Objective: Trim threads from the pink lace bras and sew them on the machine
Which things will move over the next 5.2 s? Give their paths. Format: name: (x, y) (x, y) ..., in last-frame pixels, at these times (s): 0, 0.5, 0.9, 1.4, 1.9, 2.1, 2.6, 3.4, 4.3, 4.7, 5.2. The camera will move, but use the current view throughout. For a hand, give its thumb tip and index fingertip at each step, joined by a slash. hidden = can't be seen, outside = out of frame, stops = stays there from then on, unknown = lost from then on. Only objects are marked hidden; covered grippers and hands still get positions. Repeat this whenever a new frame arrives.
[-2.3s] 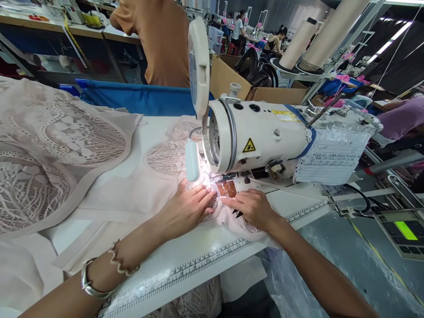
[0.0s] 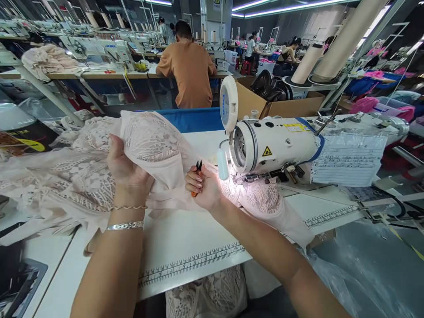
black and orange thread snips: (197, 175) (220, 197) (244, 266) outside (283, 268) (283, 260) (303, 316) (309, 306) outside (309, 282) (306, 276)
pink lace bra: (159, 155) (180, 202) (211, 269) outside outside outside outside outside outside (264, 314) (265, 310)
right hand: (198, 164)/(197, 170) (210, 190)/(206, 211) (237, 270)/(231, 279) outside (278, 284)/(286, 284) (282, 273)/(287, 275) outside (290, 316)/outside outside (287, 285)/(297, 292) (285, 271)/(289, 279)

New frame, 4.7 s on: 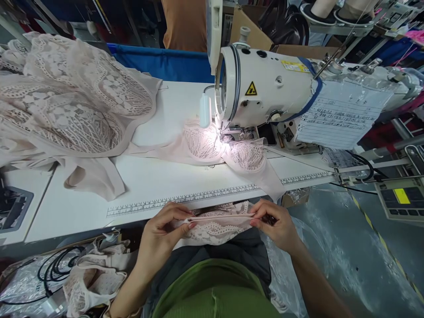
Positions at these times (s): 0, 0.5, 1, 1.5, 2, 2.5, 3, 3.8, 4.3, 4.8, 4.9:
black and orange thread snips: (268, 218) (266, 214) (246, 230) (265, 217) (263, 215) (265, 212) (239, 217) (315, 280) (255, 221) (238, 231) (241, 222)
pink lace bra: (217, 227) (217, 225) (222, 237) (226, 229) (229, 229) (232, 228) (229, 234) (265, 258) (207, 252) (219, 226) (215, 224)
left hand: (193, 220)/(191, 223) (196, 218)/(195, 223) (230, 232)/(228, 245) (228, 225)/(224, 236) (230, 224)/(220, 235) (238, 218)/(239, 224) (242, 223)/(245, 226) (222, 205)/(231, 197) unknown
right hand: (249, 219)/(257, 225) (250, 210)/(252, 216) (230, 232)/(234, 234) (246, 218)/(248, 222) (244, 215)/(253, 214) (252, 207)/(251, 219) (237, 219)/(237, 215) outside/(282, 288) (242, 229)/(246, 235) (231, 213)/(231, 216) (231, 208)/(230, 208)

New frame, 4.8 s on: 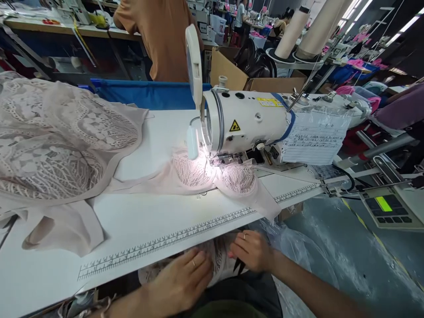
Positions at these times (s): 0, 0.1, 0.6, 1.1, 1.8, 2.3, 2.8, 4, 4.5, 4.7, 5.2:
black and orange thread snips: (239, 264) (241, 254) (235, 167) (228, 177) (227, 169) (224, 179) (225, 177) (225, 183) (226, 184) (226, 186) (230, 187)
pink lace bra: (215, 177) (215, 177) (214, 175) (211, 175) (214, 177) (210, 181) (205, 184) (199, 179) (199, 174) (198, 172) (189, 165)
left hand: (204, 263)/(211, 261) (208, 242)/(215, 238) (206, 185)/(211, 186) (197, 178)/(210, 173) (214, 186)/(212, 176) (200, 176)/(211, 169) (212, 184)/(216, 182) (199, 176)/(211, 176) (204, 176)/(208, 180) (205, 176)/(209, 176) (209, 184)/(213, 189)
right hand: (229, 244)/(229, 247) (229, 240)/(228, 239) (230, 165)/(229, 163) (233, 171)/(215, 170) (225, 171)/(226, 174) (225, 174)/(213, 171) (228, 174)/(214, 172) (221, 175)/(215, 179) (221, 174)/(214, 179) (221, 176)/(217, 182) (219, 178)/(223, 185)

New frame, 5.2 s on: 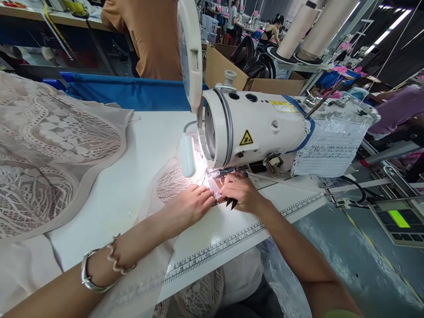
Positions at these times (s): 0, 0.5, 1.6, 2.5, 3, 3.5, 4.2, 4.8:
black and orange thread snips: (232, 202) (231, 199) (226, 194) hidden hidden hidden (198, 251) (225, 230)
pink lace bra: (184, 181) (179, 178) (165, 153) (170, 151) stops
pink lace bra: (40, 177) (40, 177) (40, 177) (155, 231) (205, 254) (208, 261) (194, 246) (217, 245)
left hand: (208, 201)/(212, 205) (204, 196)/(213, 193) (179, 174)/(181, 167) unknown
right hand: (219, 192)/(223, 200) (222, 188)/(219, 196) (236, 190)/(223, 197) (229, 256)/(218, 288) (204, 269)/(207, 288) (192, 249)/(215, 254) (201, 251)/(202, 251) (224, 232)/(231, 234)

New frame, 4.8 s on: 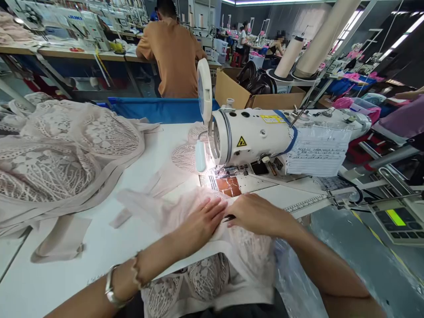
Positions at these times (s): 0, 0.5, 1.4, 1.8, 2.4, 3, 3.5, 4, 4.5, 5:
black and orange thread snips: (229, 218) (225, 181) (227, 187) (226, 191) (222, 195) (224, 190) (223, 192) (228, 191) (238, 201) (230, 194)
pink lace bra: (222, 231) (227, 214) (230, 218) (234, 219) (234, 221) (233, 219) (228, 215) (223, 211) (224, 211) (223, 206)
left hand: (215, 220)/(225, 211) (221, 203)/(218, 209) (223, 204)/(220, 193) (221, 200)/(219, 187) (221, 199)/(221, 183) (220, 200)/(220, 185) (208, 196)/(219, 196) (214, 196)/(215, 195) (218, 199)/(220, 200) (221, 205)/(218, 195)
right hand: (228, 220)/(234, 222) (223, 182)/(224, 180) (224, 186)/(224, 188) (226, 186)/(224, 188) (227, 189)/(218, 180) (228, 187)/(224, 184) (225, 185)/(218, 184) (230, 189)/(225, 191) (239, 199)/(228, 191) (235, 193)/(220, 181)

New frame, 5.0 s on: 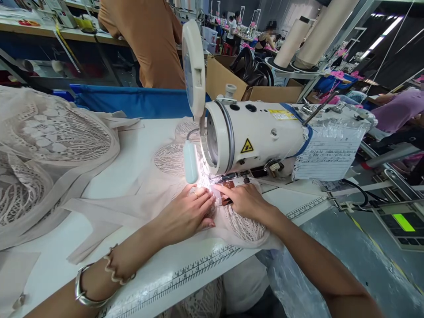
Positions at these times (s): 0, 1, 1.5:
black and orange thread snips: (227, 201) (230, 195) (240, 212)
pink lace bra: (220, 219) (220, 209) (225, 213)
left hand: (217, 218)/(213, 205) (214, 209)/(213, 195) (214, 210)/(213, 200)
right hand: (233, 200)/(215, 186) (232, 190)/(220, 187) (241, 197)/(221, 198)

